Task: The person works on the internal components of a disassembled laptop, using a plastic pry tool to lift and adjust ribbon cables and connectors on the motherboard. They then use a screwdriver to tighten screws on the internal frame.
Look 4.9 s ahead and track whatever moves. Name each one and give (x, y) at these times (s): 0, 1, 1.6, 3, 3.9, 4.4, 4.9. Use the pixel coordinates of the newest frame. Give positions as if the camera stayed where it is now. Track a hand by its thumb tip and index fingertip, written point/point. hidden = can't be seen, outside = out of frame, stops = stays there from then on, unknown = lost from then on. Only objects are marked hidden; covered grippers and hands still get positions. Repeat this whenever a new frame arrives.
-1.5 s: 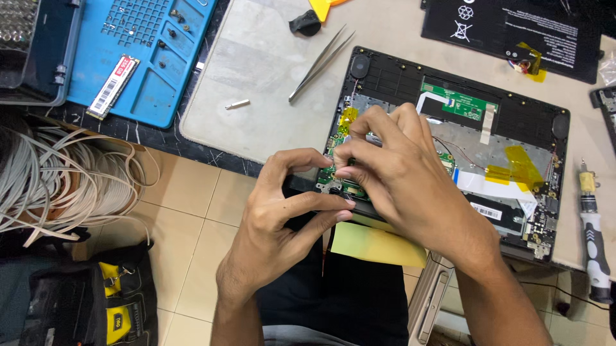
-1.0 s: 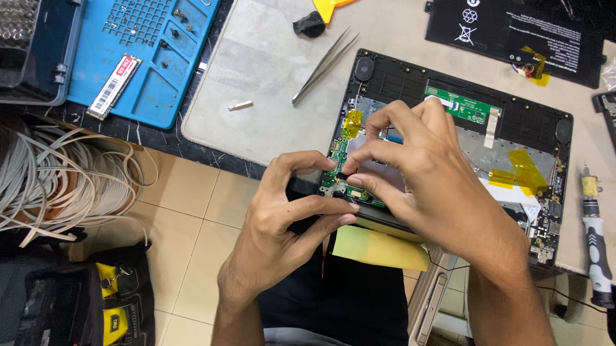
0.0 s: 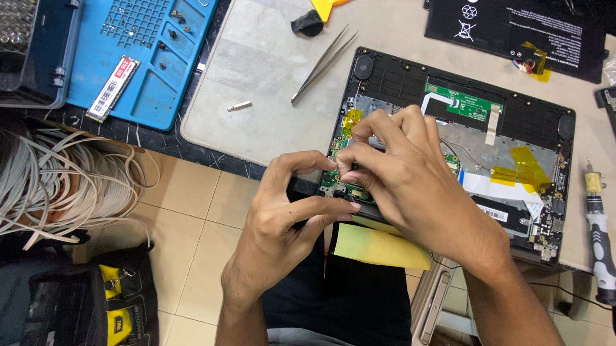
left hand: (344, 207)/(356, 209) (343, 205)/(354, 207) (343, 203)/(360, 202) (347, 171)/(344, 169) (333, 167)/(343, 168) (339, 163)/(343, 164) (335, 158)/(345, 153)
right hand: (340, 173)/(341, 167) (362, 175)/(361, 173) (358, 175)/(360, 164) (361, 186)/(370, 175) (360, 184)/(364, 172) (359, 183)/(369, 170) (369, 179)/(372, 172)

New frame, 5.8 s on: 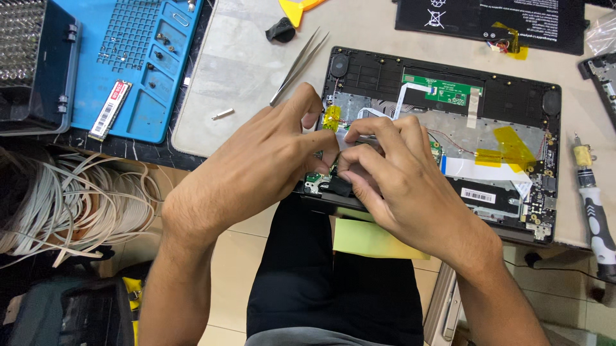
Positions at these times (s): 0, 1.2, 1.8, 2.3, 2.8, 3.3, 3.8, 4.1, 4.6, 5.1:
left hand: (314, 157)/(324, 154) (304, 162)/(321, 164) (319, 153)/(318, 155) (315, 156)/(316, 160) (320, 158)/(320, 162) (317, 157)/(318, 162) (318, 163)/(319, 166) (280, 165)/(314, 157) (303, 162)/(320, 164) (312, 162)/(317, 171)

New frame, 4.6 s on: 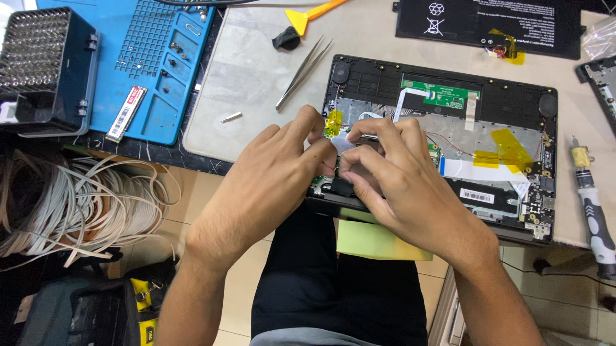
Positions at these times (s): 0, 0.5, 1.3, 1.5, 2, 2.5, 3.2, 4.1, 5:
left hand: (308, 162)/(324, 163) (316, 161)/(321, 170) (298, 155)/(313, 154) (312, 164)/(316, 156) (338, 196)/(338, 178) (338, 207)/(346, 193) (348, 206)/(345, 195) (342, 207)/(344, 196) (348, 208)/(343, 195)
right hand: (347, 176)/(350, 167) (349, 176)/(351, 167) (345, 176)/(350, 170) (343, 176)/(349, 170) (343, 177)/(343, 168) (346, 185)/(346, 180) (333, 171)/(345, 177) (337, 164)/(349, 174) (335, 165)/(349, 174)

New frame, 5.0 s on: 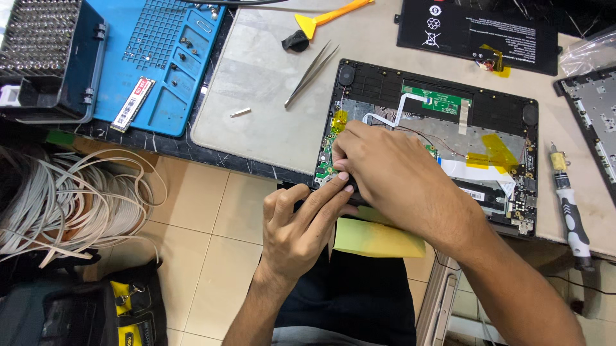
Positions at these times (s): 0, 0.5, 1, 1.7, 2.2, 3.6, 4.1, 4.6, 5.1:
orange plastic pry tool: (333, 14) (332, 16) (346, 52) (371, 116) (374, 117) (396, 145) (391, 143) stops
right hand: (340, 160)/(353, 169) (350, 39)/(338, 25) unknown

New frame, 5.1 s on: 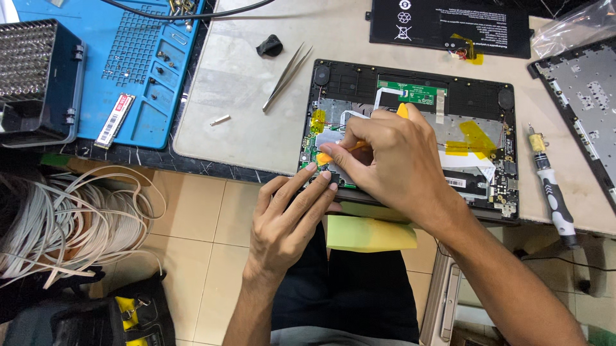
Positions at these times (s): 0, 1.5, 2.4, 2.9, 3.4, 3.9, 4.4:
orange plastic pry tool: (363, 141) (371, 142) (369, 153) (372, 143) (367, 143) stops
left hand: (337, 199)/(335, 188) (338, 202)/(335, 187) (330, 187)/(316, 179) (330, 186)/(315, 174) (354, 207)/(326, 166) (340, 193)/(328, 173) (338, 200)/(323, 182)
right hand: (323, 147)/(354, 160) (334, 143)/(350, 146) (334, 161)/(344, 162) (332, 159)/(343, 151) (331, 163)/(342, 154) (340, 160)/(343, 163) (339, 157)/(345, 163)

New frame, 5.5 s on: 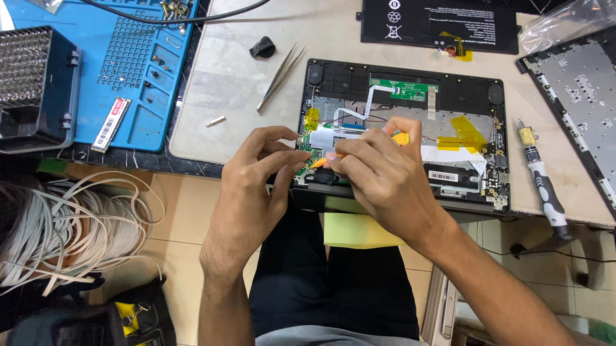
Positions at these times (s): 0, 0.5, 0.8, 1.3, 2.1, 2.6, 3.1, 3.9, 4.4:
orange plastic pry tool: (361, 151) (361, 146) (363, 156) (354, 162) (354, 161) (357, 159) (358, 163) (361, 129) (352, 128)
left hand: (294, 160)/(309, 156) (297, 161)/(308, 153) (295, 158)/(308, 151) (302, 163)/(311, 156) (304, 165)/(314, 160) (304, 164)/(314, 155) (306, 166)/(314, 159) (299, 158)/(303, 149) (300, 146)/(303, 140)
right hand: (336, 157)/(335, 164) (331, 160)/(331, 147) (331, 156)/(337, 149) (340, 162)/(354, 166) (338, 162)/(351, 168) (339, 158)/(350, 166) (334, 162)/(358, 169) (343, 133)/(348, 134) (335, 132)/(335, 123)

